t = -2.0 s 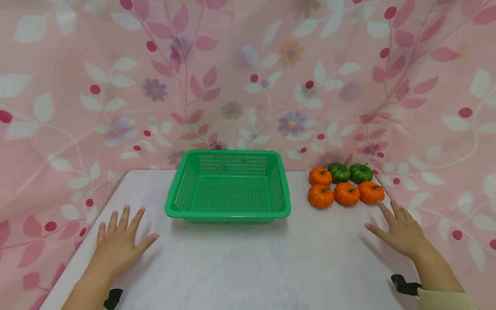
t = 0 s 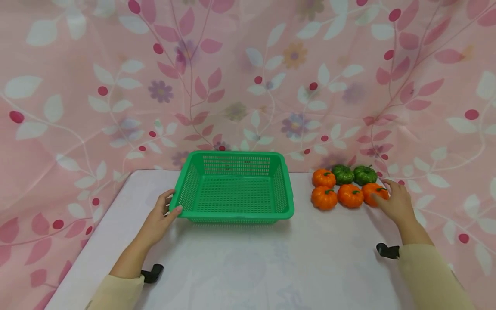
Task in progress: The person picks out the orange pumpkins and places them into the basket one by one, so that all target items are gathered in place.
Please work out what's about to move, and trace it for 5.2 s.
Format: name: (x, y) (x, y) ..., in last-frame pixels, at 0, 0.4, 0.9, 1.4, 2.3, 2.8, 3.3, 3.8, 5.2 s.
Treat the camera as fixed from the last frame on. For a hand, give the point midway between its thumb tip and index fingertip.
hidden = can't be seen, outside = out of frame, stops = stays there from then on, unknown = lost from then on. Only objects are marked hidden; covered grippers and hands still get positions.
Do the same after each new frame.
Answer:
orange toy pumpkin: (374, 195) (374, 195) (374, 195) (375, 195) (378, 193) (380, 191) (380, 186) (374, 179) (333, 157)
right hand: (378, 186) (377, 184) (377, 185) (377, 188) (381, 186) (383, 185) (382, 180) (377, 173) (334, 151)

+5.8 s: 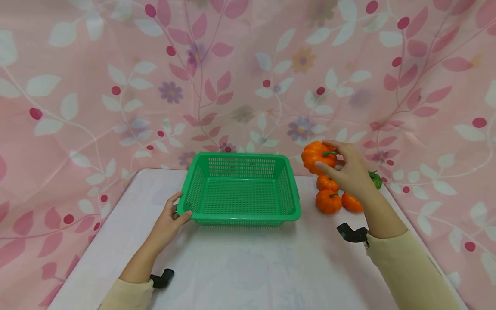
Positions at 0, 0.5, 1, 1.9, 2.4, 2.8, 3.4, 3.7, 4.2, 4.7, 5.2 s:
orange toy pumpkin: (319, 158) (298, 157) (276, 160) (244, 164) (228, 168) (225, 167) (224, 174) (225, 175) (226, 182) stops
right hand: (317, 153) (296, 152) (272, 156) (239, 161) (220, 165) (218, 164) (217, 170) (218, 170) (220, 176) (223, 178) (226, 179)

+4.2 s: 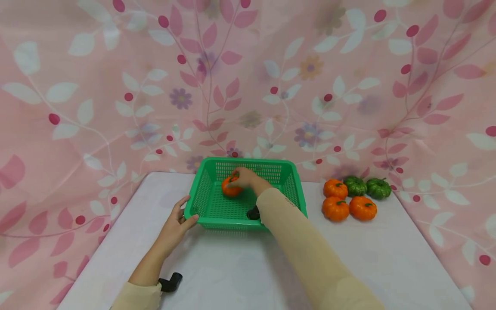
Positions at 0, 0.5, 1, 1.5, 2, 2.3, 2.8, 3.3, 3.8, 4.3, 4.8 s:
right hand: (227, 181) (230, 182) (233, 184) (232, 183) (234, 176) (232, 171) (229, 168) (235, 167) (245, 167) (259, 170) (277, 175)

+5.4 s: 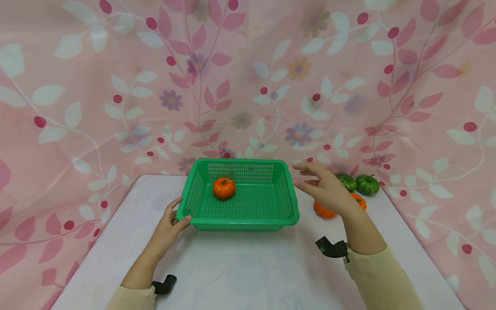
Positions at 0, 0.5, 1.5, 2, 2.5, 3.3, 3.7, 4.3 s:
right hand: (292, 175) (316, 176) (350, 185) (357, 192) (359, 194) (357, 197) stops

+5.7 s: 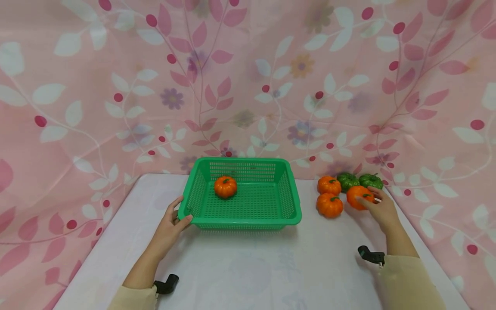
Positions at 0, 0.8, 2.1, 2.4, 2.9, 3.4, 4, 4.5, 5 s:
orange toy pumpkin: (360, 197) (362, 187) (340, 171) (332, 171) (318, 172) (300, 174) (285, 178) (272, 180) (257, 184)
right hand: (363, 192) (364, 180) (342, 165) (334, 165) (319, 166) (302, 170) (285, 175) (270, 176) (255, 179)

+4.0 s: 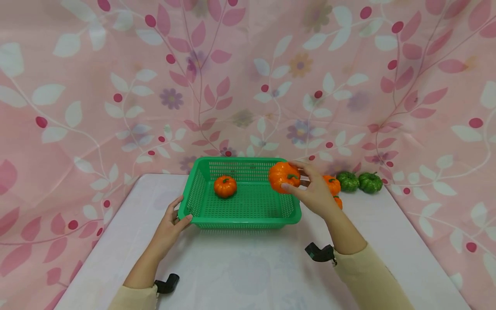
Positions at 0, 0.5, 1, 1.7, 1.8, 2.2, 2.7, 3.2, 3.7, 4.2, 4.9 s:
orange toy pumpkin: (284, 177) (271, 180) (257, 183) (242, 188) (240, 189) (231, 193) (221, 195) (218, 197) (216, 199) (217, 204) (219, 205)
right hand: (284, 174) (269, 176) (254, 179) (238, 185) (235, 186) (226, 189) (215, 192) (212, 193) (211, 194) (212, 199) (213, 199)

